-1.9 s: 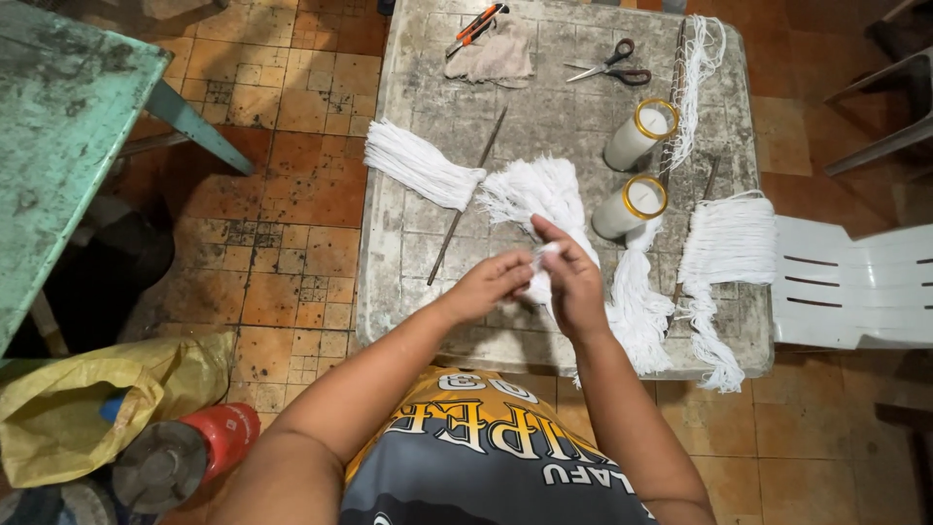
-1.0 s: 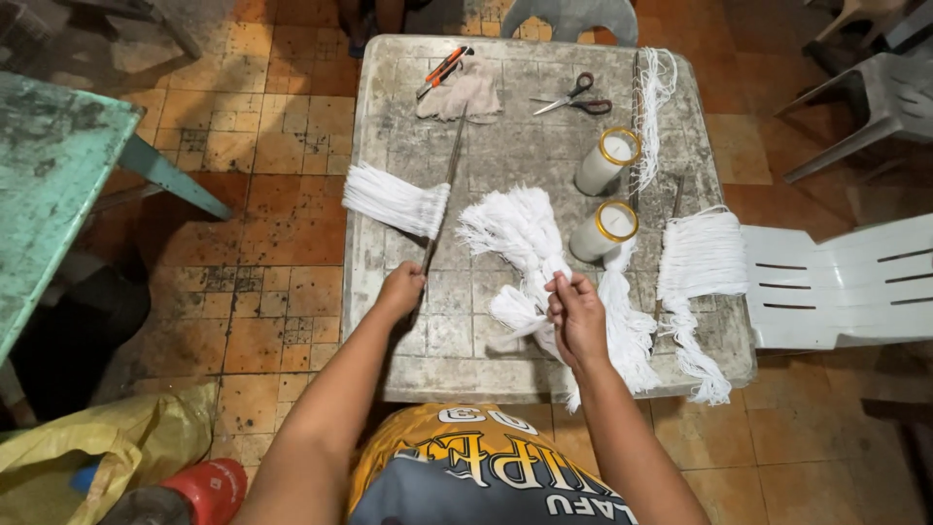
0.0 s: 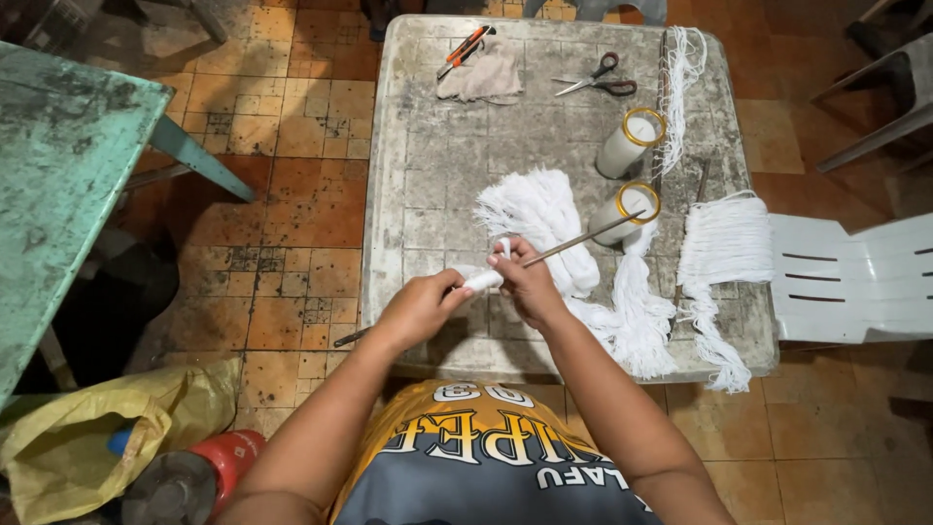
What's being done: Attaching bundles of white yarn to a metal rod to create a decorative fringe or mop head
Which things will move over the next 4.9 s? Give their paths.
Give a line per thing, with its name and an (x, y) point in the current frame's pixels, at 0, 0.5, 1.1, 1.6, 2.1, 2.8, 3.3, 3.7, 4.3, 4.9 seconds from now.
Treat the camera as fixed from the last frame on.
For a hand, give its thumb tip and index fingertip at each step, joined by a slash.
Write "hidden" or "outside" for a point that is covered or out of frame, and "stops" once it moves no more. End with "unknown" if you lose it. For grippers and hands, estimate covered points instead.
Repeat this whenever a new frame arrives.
metal rod with white yarn fringe: (478, 281) (445, 269) (445, 277) (477, 284) (493, 298) (393, 139) (465, 190) (460, 202) stops
looped white yarn strands: (504, 262) (584, 246) (587, 244) (534, 265) (509, 297) hidden hidden hidden hidden hidden
looped white yarn strands: hidden hidden hidden hidden hidden hidden hidden hidden (355, 204) (463, 277)
left hand: (470, 293)/(465, 293) (429, 289)/(427, 291) (425, 292)/(423, 295) (456, 301)/(453, 306) (486, 315)/(473, 321) (399, 172)/(392, 145) (454, 218)/(464, 205) (495, 289)/(490, 284) (347, 198)/(331, 190) (469, 277)/(464, 257)
right hand: (486, 258)/(498, 249) (581, 243)/(604, 219) (571, 248)/(595, 218) (541, 268)/(536, 250) (465, 339)/(459, 273) (515, 347)/(515, 340) (553, 359)/(557, 349) (532, 345)/(539, 314) (522, 348)/(537, 311) (463, 291)/(472, 272)

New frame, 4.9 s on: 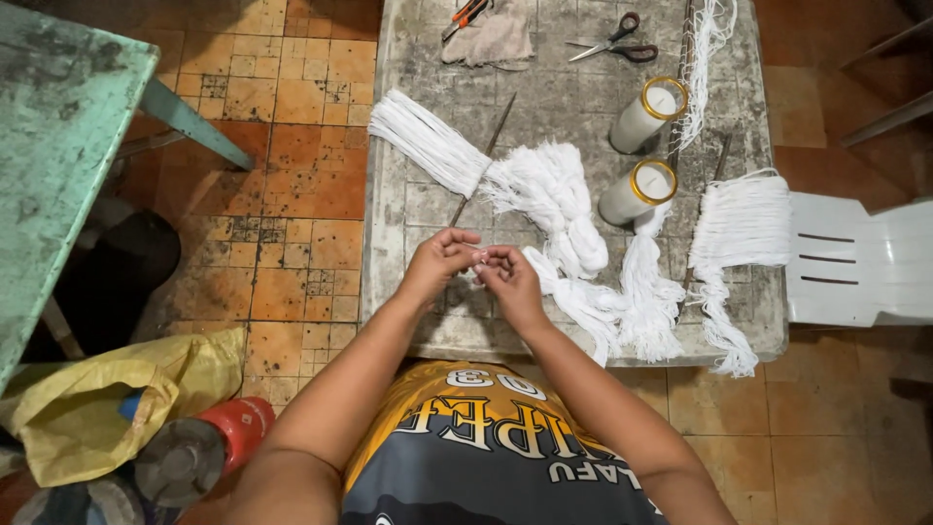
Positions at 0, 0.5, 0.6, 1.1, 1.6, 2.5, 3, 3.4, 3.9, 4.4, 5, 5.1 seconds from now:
looped white yarn strands: (477, 255) (509, 271) (506, 282) (478, 300) (481, 299) (496, 295) (583, 263) (527, 259) (521, 260) (516, 252) stops
left hand: (483, 256)/(477, 234) (508, 270)/(509, 279) (492, 290)/(489, 299) (404, 289)/(399, 291) (418, 296)/(419, 292) (444, 303)/(442, 299) (417, 288)/(408, 279) (518, 257)/(531, 250) (517, 262)/(515, 254) (510, 247)/(506, 239) (518, 254)/(515, 245) (520, 253)/(517, 244)
right hand: (476, 269)/(485, 249) (514, 264)/(511, 262) (537, 260)/(535, 259) (562, 284)/(560, 283) (560, 283)/(558, 281) (554, 277)/(554, 280) (571, 254)/(575, 250) (503, 269)/(508, 267) (526, 256)/(527, 249) (521, 254)/(523, 249) (529, 253)/(530, 248) (527, 253)/(531, 248)

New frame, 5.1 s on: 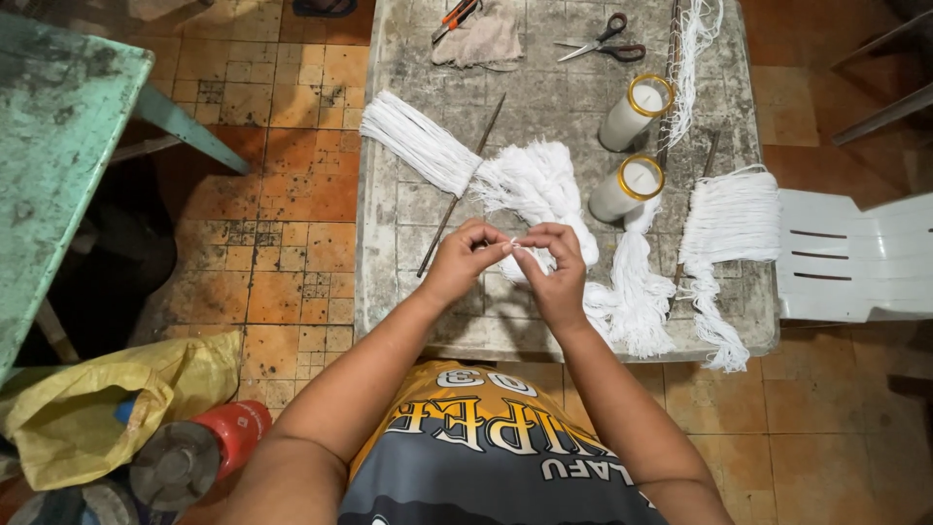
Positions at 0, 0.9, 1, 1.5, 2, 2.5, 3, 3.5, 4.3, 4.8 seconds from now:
looped white yarn strands: (513, 244) (543, 269) (560, 276) (605, 284) (566, 297) (562, 301) (477, 291) (495, 276) (533, 306) (529, 306)
left hand: (512, 248)/(510, 240) (544, 257)/(543, 250) (551, 279)/(550, 272) (499, 265)/(499, 263) (508, 266)/(506, 262) (370, 175)/(359, 176) (475, 291)/(478, 281) (469, 281)/(471, 287) (406, 293)/(405, 288) (419, 309)/(415, 310)
right hand: (519, 248)/(522, 243) (504, 296)/(508, 282) (526, 269)/(603, 205) (586, 271)/(598, 268) (534, 317)/(562, 285) (534, 324)/(560, 291) (460, 303)/(457, 285) (502, 258)/(496, 265) (538, 287)/(532, 288) (534, 288)/(528, 289)

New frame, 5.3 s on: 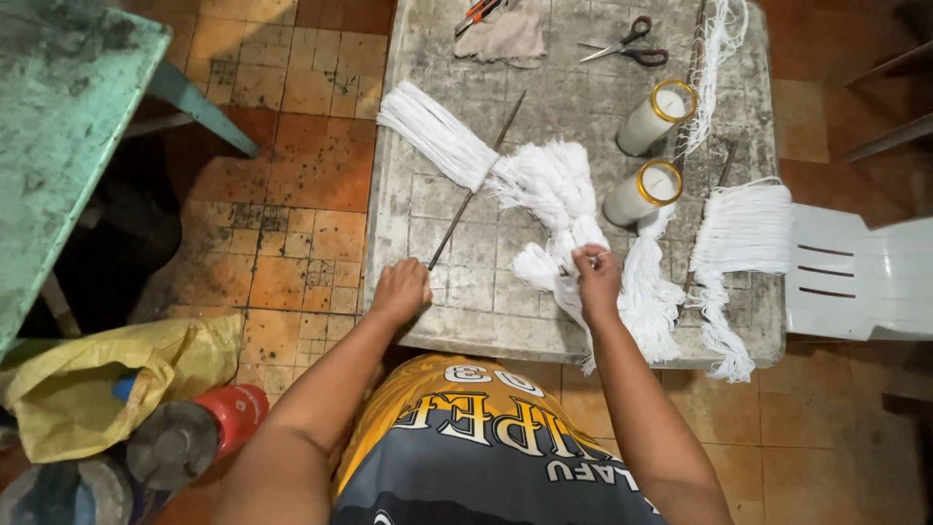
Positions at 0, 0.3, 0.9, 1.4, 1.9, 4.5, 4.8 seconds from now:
looped white yarn strands: (588, 262) (535, 259) (533, 253) (531, 244) (539, 243) hidden hidden
left hand: (427, 289)/(421, 281) (476, 254)/(481, 238) (531, 252)/(528, 247) (526, 241)/(521, 232) (533, 247)/(530, 238) (532, 267)/(535, 262) (530, 273)/(529, 271)
right hand: (575, 248)/(578, 251) (514, 262)/(516, 260) (539, 247)/(539, 239) (533, 248)/(534, 246) (540, 247)/(545, 242) unknown

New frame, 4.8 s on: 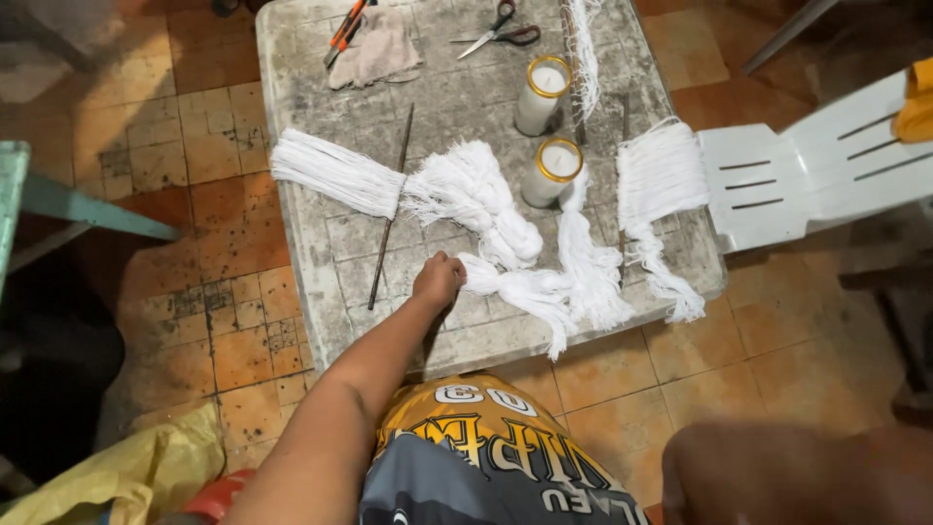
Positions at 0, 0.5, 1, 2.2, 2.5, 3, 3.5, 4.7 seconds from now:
looped white yarn strands: hidden (492, 290) (490, 297) (487, 301) (411, 292) (460, 282) (449, 301) (483, 314)
left hand: (465, 280)/(464, 278) (443, 262)/(444, 261) (445, 258)/(442, 262) (253, 178)/(256, 187) (376, 262)/(369, 265) (287, 293)/(270, 290) (403, 311)/(409, 310) (370, 345)/(364, 346)
right hand: (731, 415)/(727, 412) (476, 324)/(479, 294) (479, 329)/(484, 316) (475, 324)/(478, 315) (414, 291)/(410, 275) (448, 298)/(449, 296) (440, 275)/(440, 273) (472, 286)/(474, 285)

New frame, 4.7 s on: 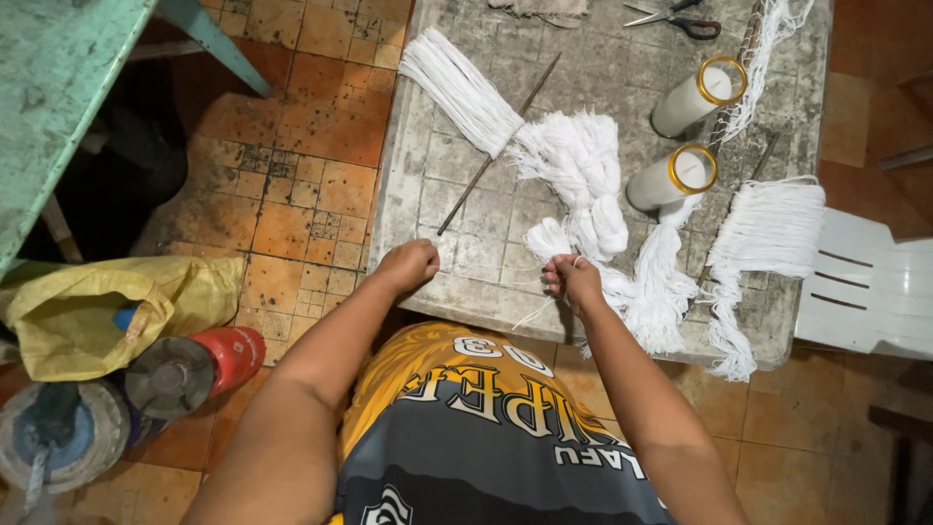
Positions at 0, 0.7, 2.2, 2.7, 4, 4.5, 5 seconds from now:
looped white yarn strands: (554, 287) (574, 273) (522, 274) (559, 226) (604, 270) (629, 271) (624, 285)
left hand: (438, 270)/(432, 268) (437, 276)/(436, 265) (558, 261)/(561, 249) (550, 227)/(547, 222) (601, 245)/(602, 241) (634, 263)/(632, 262) (611, 285)/(612, 286)
right hand: (553, 256)/(555, 257) (580, 240)/(576, 240) (543, 238)/(531, 234) (562, 224)/(563, 224) (567, 289)/(564, 265) (645, 293)/(610, 314) (625, 272)/(636, 228)

